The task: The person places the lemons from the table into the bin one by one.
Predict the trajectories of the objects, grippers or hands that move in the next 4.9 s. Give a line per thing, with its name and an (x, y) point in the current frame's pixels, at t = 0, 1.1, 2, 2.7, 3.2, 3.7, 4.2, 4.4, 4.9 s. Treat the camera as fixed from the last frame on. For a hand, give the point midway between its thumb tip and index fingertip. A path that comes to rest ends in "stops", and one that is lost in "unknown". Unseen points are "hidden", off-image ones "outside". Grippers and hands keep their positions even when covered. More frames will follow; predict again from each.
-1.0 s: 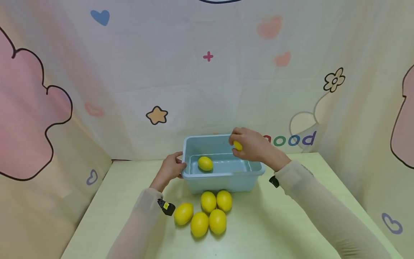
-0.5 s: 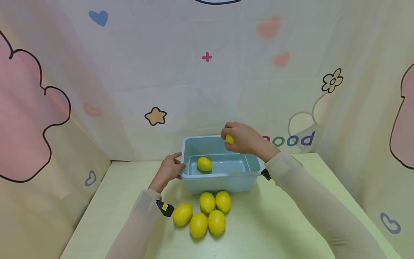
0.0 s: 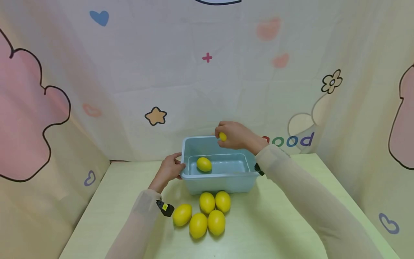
yellow lemon: (224, 137) (226, 151) (213, 167) stops
right hand: (220, 140) (216, 144) (215, 148) (218, 154) (219, 167) (216, 191) (213, 210) (213, 216) (213, 227)

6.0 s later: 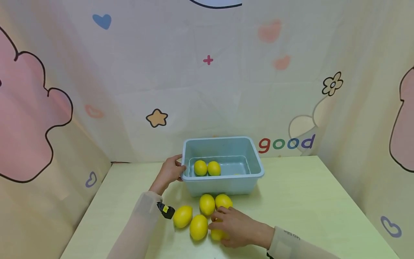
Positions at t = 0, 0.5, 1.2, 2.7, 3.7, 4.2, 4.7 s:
yellow lemon: (219, 229) (222, 236) (224, 239) (232, 215) (234, 178) (236, 156) (234, 150)
right hand: (216, 228) (220, 235) (222, 237) (228, 214) (230, 181) (230, 161) (230, 154)

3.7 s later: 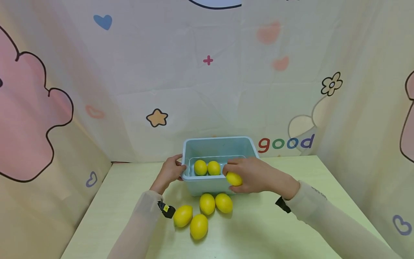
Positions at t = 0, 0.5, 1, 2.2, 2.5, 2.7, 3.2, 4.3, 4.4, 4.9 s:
yellow lemon: (234, 178) (236, 156) (234, 150) (225, 142) (224, 144) (224, 146) (226, 164) stops
right hand: (230, 180) (230, 160) (230, 154) (222, 147) (221, 149) (222, 150) (221, 150) (232, 150) (234, 150) (249, 147)

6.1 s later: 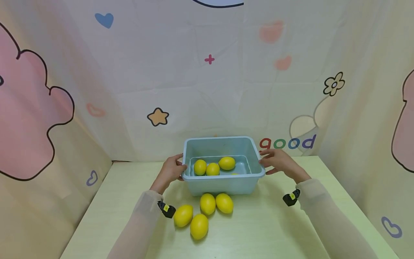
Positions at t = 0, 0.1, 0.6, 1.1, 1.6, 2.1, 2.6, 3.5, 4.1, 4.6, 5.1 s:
left hand: (190, 158) (190, 158) (191, 158) (190, 158) (189, 158) (195, 169) (199, 189) (194, 207) (194, 209) (194, 211) (191, 213)

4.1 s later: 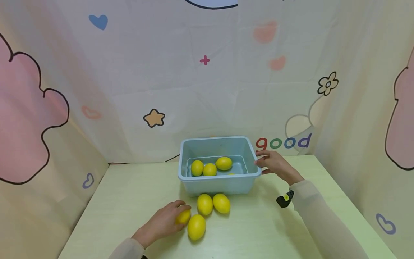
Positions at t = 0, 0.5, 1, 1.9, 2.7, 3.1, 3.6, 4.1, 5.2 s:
yellow lemon: (182, 217) (182, 215) (179, 217) (184, 203) (191, 176) (197, 168) (200, 154) (202, 146) (201, 147)
left hand: (191, 210) (191, 212) (189, 214) (193, 198) (200, 172) (207, 164) (209, 152) (211, 145) (208, 149)

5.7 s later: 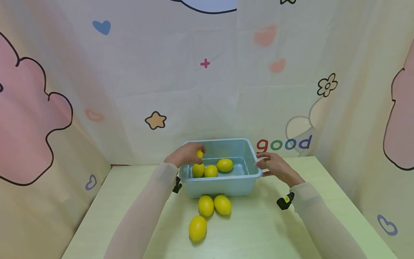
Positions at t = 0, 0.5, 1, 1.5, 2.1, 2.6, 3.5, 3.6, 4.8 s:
yellow lemon: (199, 154) (198, 170) stops
left hand: (207, 156) (206, 157) (205, 153) (207, 154) (208, 161) (211, 178) (210, 209) (210, 213) (208, 227)

